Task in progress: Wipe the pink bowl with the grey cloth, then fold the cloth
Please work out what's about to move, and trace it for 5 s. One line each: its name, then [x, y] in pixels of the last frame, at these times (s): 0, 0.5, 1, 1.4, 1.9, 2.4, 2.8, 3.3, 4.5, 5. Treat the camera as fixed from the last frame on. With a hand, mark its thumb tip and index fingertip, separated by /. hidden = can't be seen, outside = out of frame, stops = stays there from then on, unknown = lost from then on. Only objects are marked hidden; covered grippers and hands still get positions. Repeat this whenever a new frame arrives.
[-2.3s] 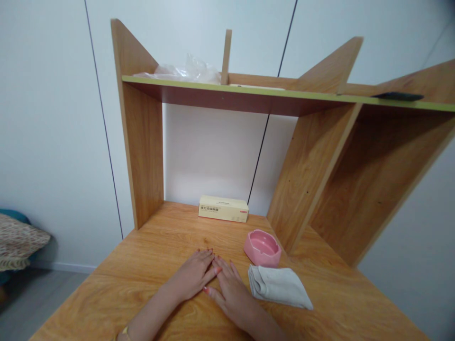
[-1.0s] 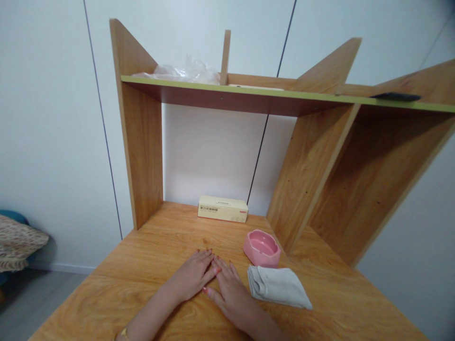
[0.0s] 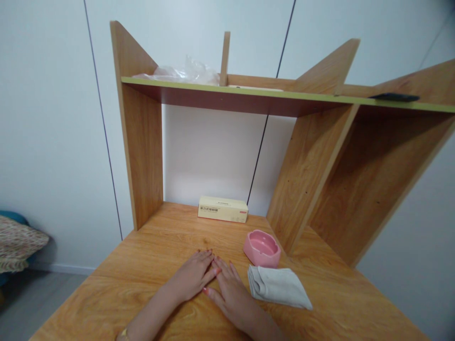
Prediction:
left hand: [219, 272]/[218, 258] [219, 272]/[219, 259] [220, 272]/[217, 259] [220, 272]/[217, 259] [219, 272]/[217, 259] [220, 272]/[217, 259] [220, 273]/[218, 259] [219, 272]/[217, 259] [226, 248]/[225, 246] [255, 244]/[254, 253]

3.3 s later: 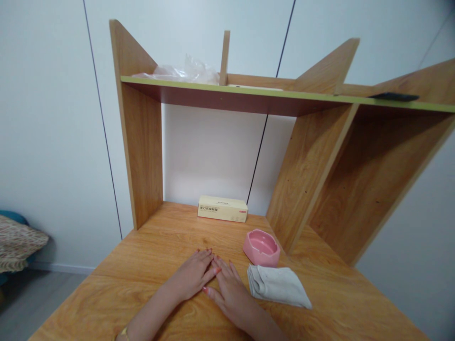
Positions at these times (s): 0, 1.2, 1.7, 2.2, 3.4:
pink bowl: [262, 248] [262, 248] [262, 249] [248, 238] [180, 234]
left hand: [219, 271]/[217, 258] [225, 247]/[225, 245] [255, 244]/[254, 252] [242, 233]/[242, 240] [173, 226]/[170, 231]

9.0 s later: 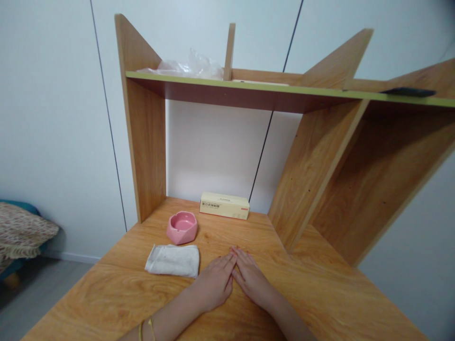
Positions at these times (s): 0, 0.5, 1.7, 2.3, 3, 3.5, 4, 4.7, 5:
pink bowl: [182, 228] [182, 228] [182, 228] [205, 232] [217, 243] [216, 244] [220, 244] [220, 233] [218, 233]
grey cloth: [173, 260] [173, 260] [221, 249] [239, 246] [263, 235] [229, 237] [231, 242] [233, 236] [232, 236]
left hand: [228, 281]/[238, 259] [229, 280]/[239, 260] [177, 222]/[176, 223] [200, 226]/[199, 223] [210, 237]/[208, 228] [211, 237]/[212, 226] [215, 242]/[217, 224] [224, 244]/[210, 220] [220, 240]/[209, 220]
right hand: [231, 270]/[230, 252] [231, 270]/[230, 253] [235, 249]/[229, 248] [244, 253]/[246, 250] [272, 230]/[270, 226] [231, 242]/[228, 235] [233, 243]/[245, 229] [235, 235]/[242, 223] unknown

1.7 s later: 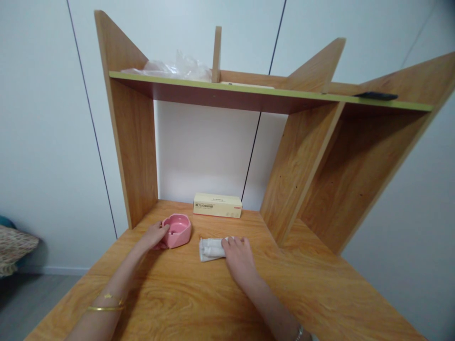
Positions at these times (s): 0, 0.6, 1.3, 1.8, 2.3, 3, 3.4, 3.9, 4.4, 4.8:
pink bowl: [176, 231] [199, 233] [211, 244] [211, 245] [215, 244] [214, 234] stops
grey cloth: [215, 249] [233, 245] [255, 233] [223, 236] [225, 242] [227, 235] [227, 235] stops
left hand: [170, 225]/[169, 226] [194, 227]/[193, 225] [205, 238]/[202, 229] [205, 238]/[206, 227] [209, 243]/[211, 224] [219, 244]/[203, 221] [214, 240]/[203, 221] [213, 240]/[202, 224] [215, 237]/[207, 225] [213, 240]/[208, 226]
right hand: [229, 248]/[223, 247] [239, 251]/[240, 248] [263, 226]/[262, 223] [226, 241]/[222, 235] [227, 242]/[239, 228] [229, 234]/[235, 221] unknown

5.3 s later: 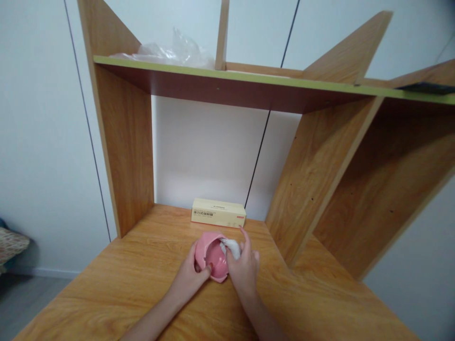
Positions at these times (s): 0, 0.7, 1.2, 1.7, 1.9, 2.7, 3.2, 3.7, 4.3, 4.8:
pink bowl: [213, 257] [212, 248] [209, 254] [210, 247] [210, 248] [211, 255] [210, 248] [209, 253] [210, 249] [209, 255]
left hand: [212, 264]/[207, 240] [215, 260]/[205, 241] [207, 256]/[200, 237] [214, 259]/[207, 249] [209, 258]/[206, 250] [204, 262]/[206, 242] [214, 260]/[205, 239] [207, 257]/[201, 237] [212, 261]/[202, 241] [207, 262]/[202, 238]

